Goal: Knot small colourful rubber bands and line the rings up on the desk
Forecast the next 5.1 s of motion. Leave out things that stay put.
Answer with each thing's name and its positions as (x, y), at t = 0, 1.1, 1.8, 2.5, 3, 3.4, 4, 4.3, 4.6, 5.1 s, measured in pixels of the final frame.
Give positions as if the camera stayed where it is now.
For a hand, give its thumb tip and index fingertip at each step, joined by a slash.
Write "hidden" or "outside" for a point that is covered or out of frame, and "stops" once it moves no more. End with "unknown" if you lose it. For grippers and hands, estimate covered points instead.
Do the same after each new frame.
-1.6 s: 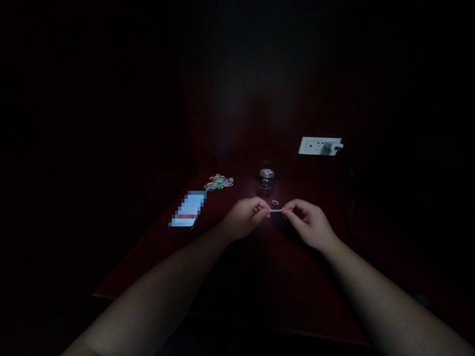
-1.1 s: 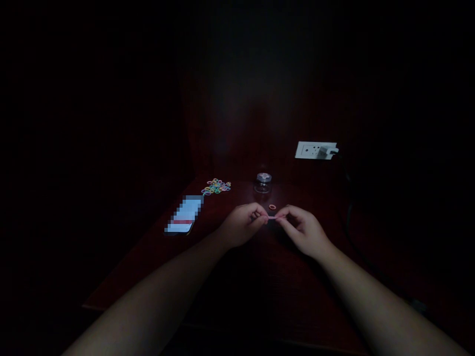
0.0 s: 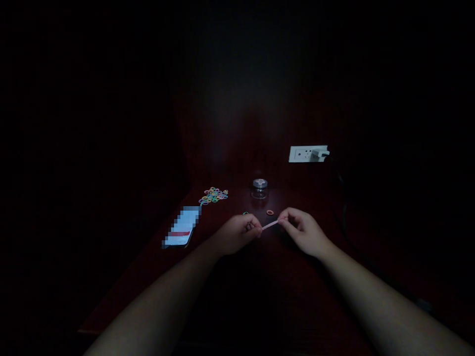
pink rubber band: (270, 224) (266, 237) (267, 234) (267, 233) stops
left hand: (262, 231)/(261, 234) (253, 222)/(250, 211) (266, 238)/(267, 238) (268, 235)/(264, 235) (268, 234)/(266, 232) (268, 233)/(265, 232) (266, 232)/(264, 231) (264, 232)/(264, 232) (261, 228)/(261, 229) (266, 231)/(264, 231)
right hand: (280, 220)/(280, 226) (271, 236)/(271, 238) (268, 234)/(270, 236) (268, 235)/(274, 236) (268, 236)/(271, 234) (269, 235)/(270, 235) (269, 234)/(271, 235) (271, 230)/(273, 235) (274, 226)/(276, 231) (270, 230)/(270, 232)

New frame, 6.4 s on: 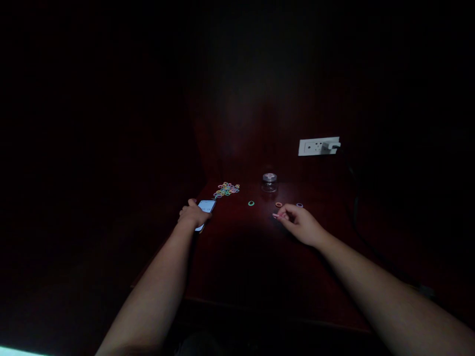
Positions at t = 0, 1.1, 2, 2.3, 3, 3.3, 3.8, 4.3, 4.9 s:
left hand: (211, 214)/(194, 202) (211, 215)/(193, 200) (278, 216)/(274, 216) (276, 217)/(273, 216) (277, 219)/(276, 217) (277, 218)/(275, 219) (275, 217)/(275, 216) (278, 220)/(274, 216) (280, 220)/(276, 220)

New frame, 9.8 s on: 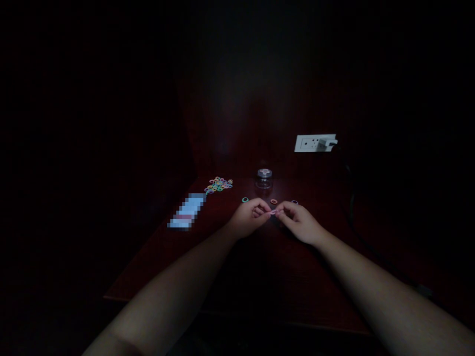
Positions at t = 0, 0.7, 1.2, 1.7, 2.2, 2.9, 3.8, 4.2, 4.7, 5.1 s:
left hand: (274, 215)/(270, 213) (274, 219)/(269, 216) (277, 218)/(272, 217) (275, 215)/(275, 218) (279, 224)/(278, 217) (276, 221)/(274, 219) (275, 219)/(273, 214) (275, 219)/(272, 217) (273, 217)/(270, 217) (268, 212)/(265, 212)

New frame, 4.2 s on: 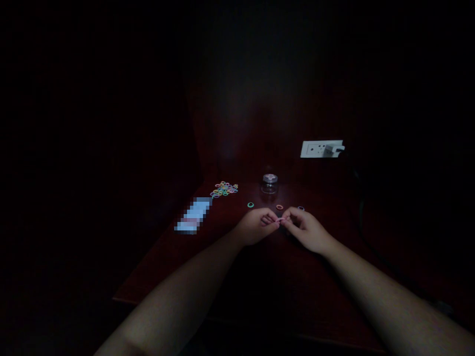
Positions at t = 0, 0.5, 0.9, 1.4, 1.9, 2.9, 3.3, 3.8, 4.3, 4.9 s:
left hand: (281, 226)/(279, 223) (280, 223)/(276, 223) (274, 217)/(272, 218) (281, 224)/(276, 222) (279, 219)/(275, 219) (279, 220)/(275, 219) stops

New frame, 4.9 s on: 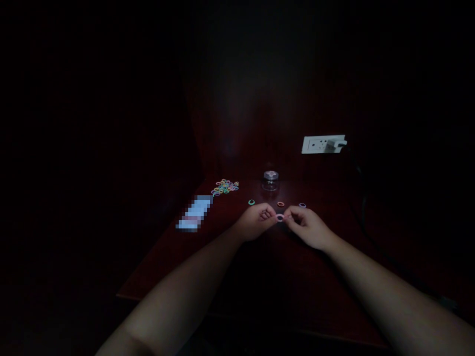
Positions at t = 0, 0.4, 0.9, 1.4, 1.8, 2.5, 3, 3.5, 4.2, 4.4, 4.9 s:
right hand: (284, 219)/(285, 224) (291, 213)/(294, 218) (283, 219)/(284, 222) (282, 217)/(285, 223) (281, 219)/(283, 223) (286, 211)/(289, 217) (282, 212)/(286, 218) (282, 211)/(285, 218) (279, 219)/(283, 213) (280, 218)/(282, 213) (281, 215)/(281, 216)

